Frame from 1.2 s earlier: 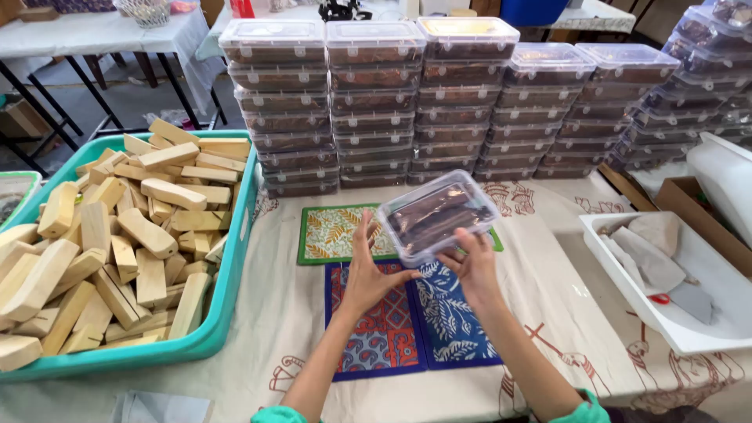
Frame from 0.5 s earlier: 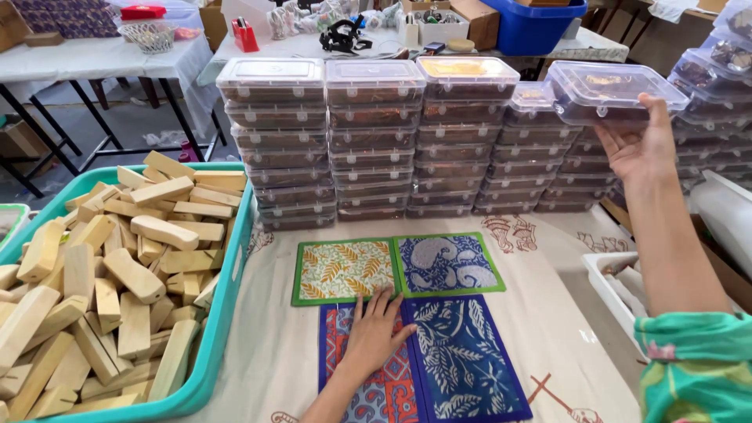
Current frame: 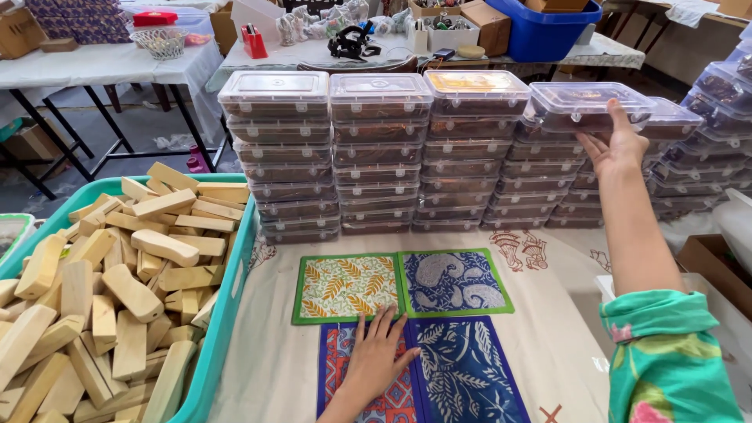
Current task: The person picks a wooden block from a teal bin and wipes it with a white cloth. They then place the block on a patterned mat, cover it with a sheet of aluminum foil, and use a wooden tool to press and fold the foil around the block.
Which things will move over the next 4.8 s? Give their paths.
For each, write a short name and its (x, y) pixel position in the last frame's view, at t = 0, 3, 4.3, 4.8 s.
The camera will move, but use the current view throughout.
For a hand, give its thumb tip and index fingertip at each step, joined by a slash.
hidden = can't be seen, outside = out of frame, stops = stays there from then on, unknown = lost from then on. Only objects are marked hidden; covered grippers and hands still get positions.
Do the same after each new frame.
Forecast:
left hand: (418, 350)/(401, 314) outside (225, 224)/(219, 198) (231, 221)/(235, 193)
right hand: (610, 100)/(609, 116) (379, 311)/(382, 295) (391, 324)/(391, 310) (389, 324)/(390, 311)

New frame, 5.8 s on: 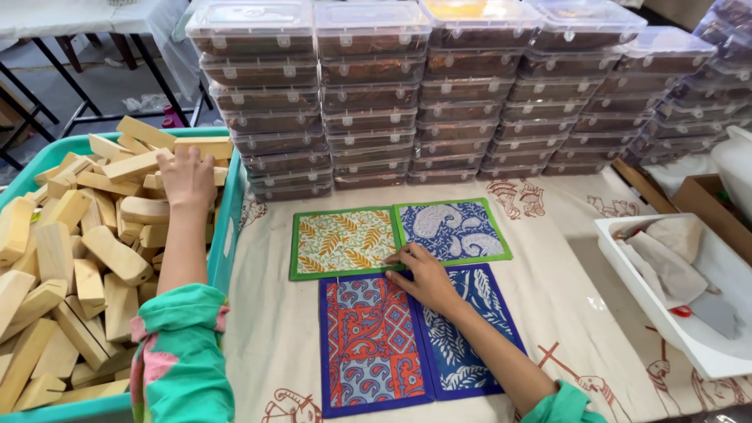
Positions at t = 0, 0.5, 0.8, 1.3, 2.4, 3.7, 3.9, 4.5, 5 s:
pale wooden block: (216, 176) (222, 101) (391, 207) (411, 261) (413, 264) hidden hidden (394, 238) (394, 239)
pale wooden block: (159, 182) (217, 131) (379, 230) (396, 286) (395, 276) (398, 324) (407, 330) stops
white cloth: (662, 268) (662, 268) (662, 268) (662, 268) (633, 174) (431, 249) (444, 240) (414, 267) (428, 250)
left hand: (202, 177)/(205, 167) (238, 116)/(215, 115) (394, 221)/(379, 211) (395, 250)/(397, 247) (389, 246)/(389, 235) (412, 275)/(392, 253) (438, 289)/(410, 250) (415, 281)/(400, 235) (440, 312)/(430, 251)
right hand: (388, 275)/(389, 263) (391, 274)/(390, 263) (405, 266)/(402, 254) (495, 234)/(501, 208) (626, 195)/(637, 189) (445, 241)/(439, 237) (454, 239)/(443, 233) (420, 256)/(410, 244) (433, 247)/(422, 239)

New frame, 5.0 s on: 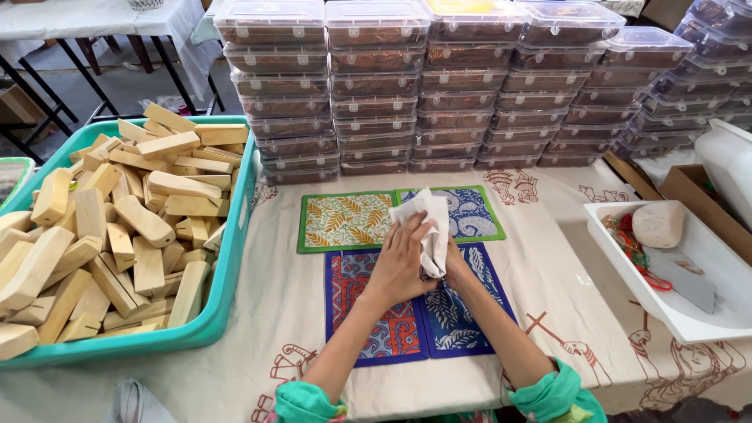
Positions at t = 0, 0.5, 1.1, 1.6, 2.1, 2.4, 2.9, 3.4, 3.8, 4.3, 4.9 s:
pale wooden block: (397, 213) (397, 213) (448, 260) (428, 239) (409, 219) (438, 231) (447, 254) (398, 202) (428, 223) (449, 254) (444, 254)
white cloth: (428, 229) (419, 236) (448, 219) (419, 234) (431, 232) (455, 221) (443, 221) (409, 235) (445, 225) (440, 220) (431, 225)
left hand: (437, 281)/(429, 221) (423, 251)/(389, 200) (444, 267)/(438, 236) (417, 246)/(398, 202) (424, 254)/(407, 207) (441, 260)/(424, 218) (448, 270)/(426, 219) (413, 244)/(371, 199) (441, 255)/(417, 214) (448, 263)/(425, 225) (449, 263)/(412, 211)
right hand: (433, 228)/(423, 222) (426, 227)/(417, 218) (465, 208)/(452, 210) (430, 220)/(417, 218) (439, 214)/(429, 217) (467, 203)/(456, 204) (463, 209)/(442, 209) (421, 223)/(412, 213) (457, 215)/(447, 211) (457, 211)/(448, 208) (445, 218)/(429, 220)

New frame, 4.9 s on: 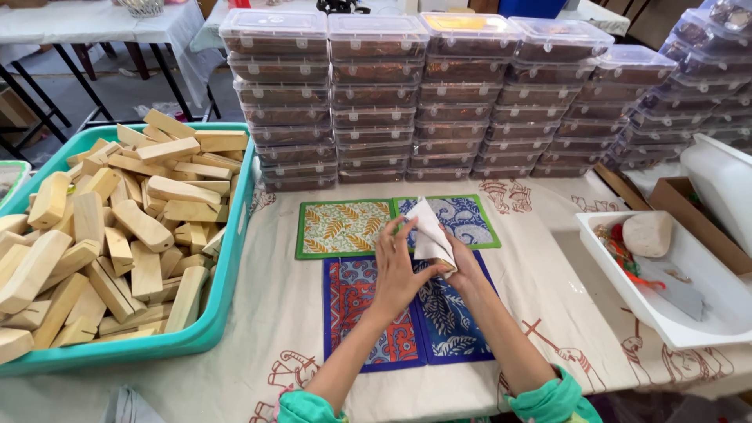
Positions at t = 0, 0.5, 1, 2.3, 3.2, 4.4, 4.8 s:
pale wooden block: (442, 261) (429, 253) (417, 245) hidden (432, 254) stops
pale wooden block: (406, 288) (406, 288) (404, 273) (442, 241) (421, 231) (413, 233) (421, 235)
white cloth: (429, 233) (421, 235) (435, 242) (438, 208) (437, 217) (421, 219) (439, 209)
left hand: (447, 269)/(412, 218) (424, 260)/(381, 217) (416, 277)/(393, 242) (443, 278)/(435, 238) (409, 236)/(405, 214) (411, 236)/(385, 205) (418, 244)/(401, 217)
right hand: (442, 226)/(426, 228) (436, 226)/(428, 226) (446, 229)/(448, 226) (447, 219)/(434, 220) (436, 225)/(436, 221) (425, 230)/(416, 230) (449, 217)/(438, 215)

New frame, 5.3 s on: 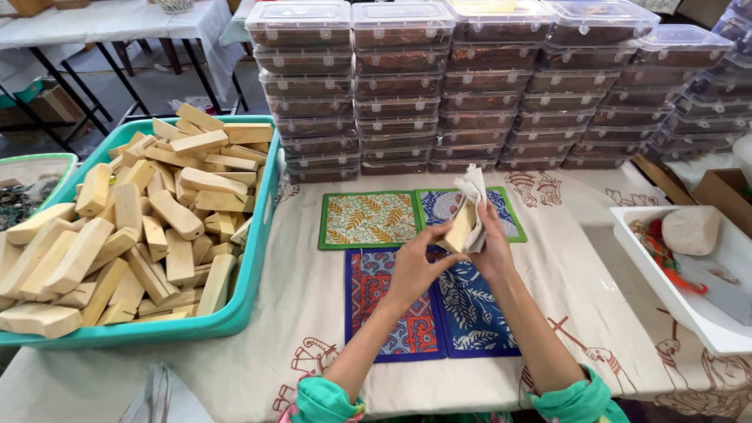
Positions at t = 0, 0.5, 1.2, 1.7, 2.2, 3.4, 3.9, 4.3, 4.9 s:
pale wooden block: (461, 226) (441, 214) (440, 223) (470, 237) (427, 216) (449, 223) (437, 221) (418, 222) (480, 246)
white cloth: (474, 197) (453, 209) (456, 209) (470, 199) (446, 219) (461, 210) (448, 210) (437, 217) (490, 196)
left hand: (462, 257)/(449, 227) (450, 249)/(423, 207) (430, 226)/(407, 196) (471, 267)/(447, 215) (445, 244)/(396, 197) (453, 255)/(423, 207) (454, 252)/(408, 200) (434, 228)/(406, 198) (469, 269)/(468, 237)
right hand: (481, 204)/(470, 193) (453, 217)/(446, 203) (458, 220)/(455, 212) (478, 208)/(464, 208) (446, 222)/(437, 216) (460, 213)/(447, 208) (447, 222)/(438, 216) (434, 228)/(428, 227) (490, 203)/(488, 202)

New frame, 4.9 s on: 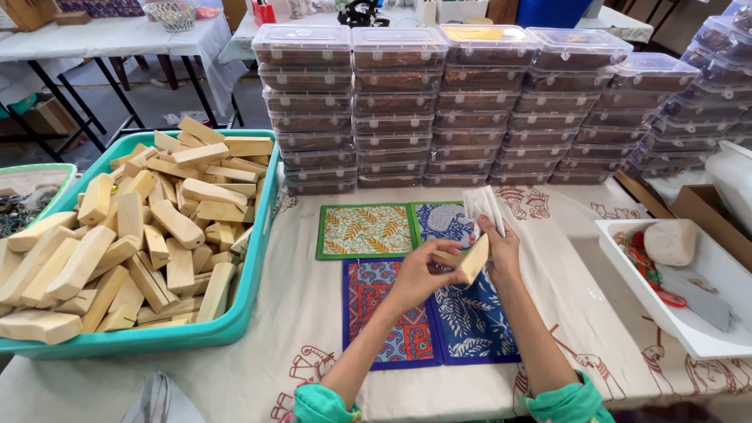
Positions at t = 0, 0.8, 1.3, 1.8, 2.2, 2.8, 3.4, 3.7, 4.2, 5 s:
pale wooden block: (448, 257) (448, 257) (448, 257) (443, 251) (453, 245) (437, 243) (441, 242) (443, 241) (432, 248) (429, 256)
pale wooden block: (474, 258) (422, 235) (408, 231) (397, 234) (406, 234) (426, 240) (426, 241) (428, 239) (425, 244) (424, 252)
white cloth: (483, 210) (673, 195) (659, 267) stops
left hand: (463, 281)/(462, 249) (423, 235)/(408, 222) (406, 231)/(393, 222) (400, 232)/(385, 222) (409, 232)/(395, 220) (436, 253)/(418, 224) (437, 255)/(422, 222) (439, 256)/(405, 233) (419, 264)/(398, 230) (409, 273)/(400, 235)
right hand: (483, 217)/(481, 216) (674, 203)/(688, 195) (596, 218)/(626, 206) (440, 259)/(450, 245) (462, 224)/(450, 227) (442, 233)/(433, 231) (436, 236)/(432, 229) (438, 235)/(433, 228) (441, 253)/(439, 228) (440, 268)/(437, 246)

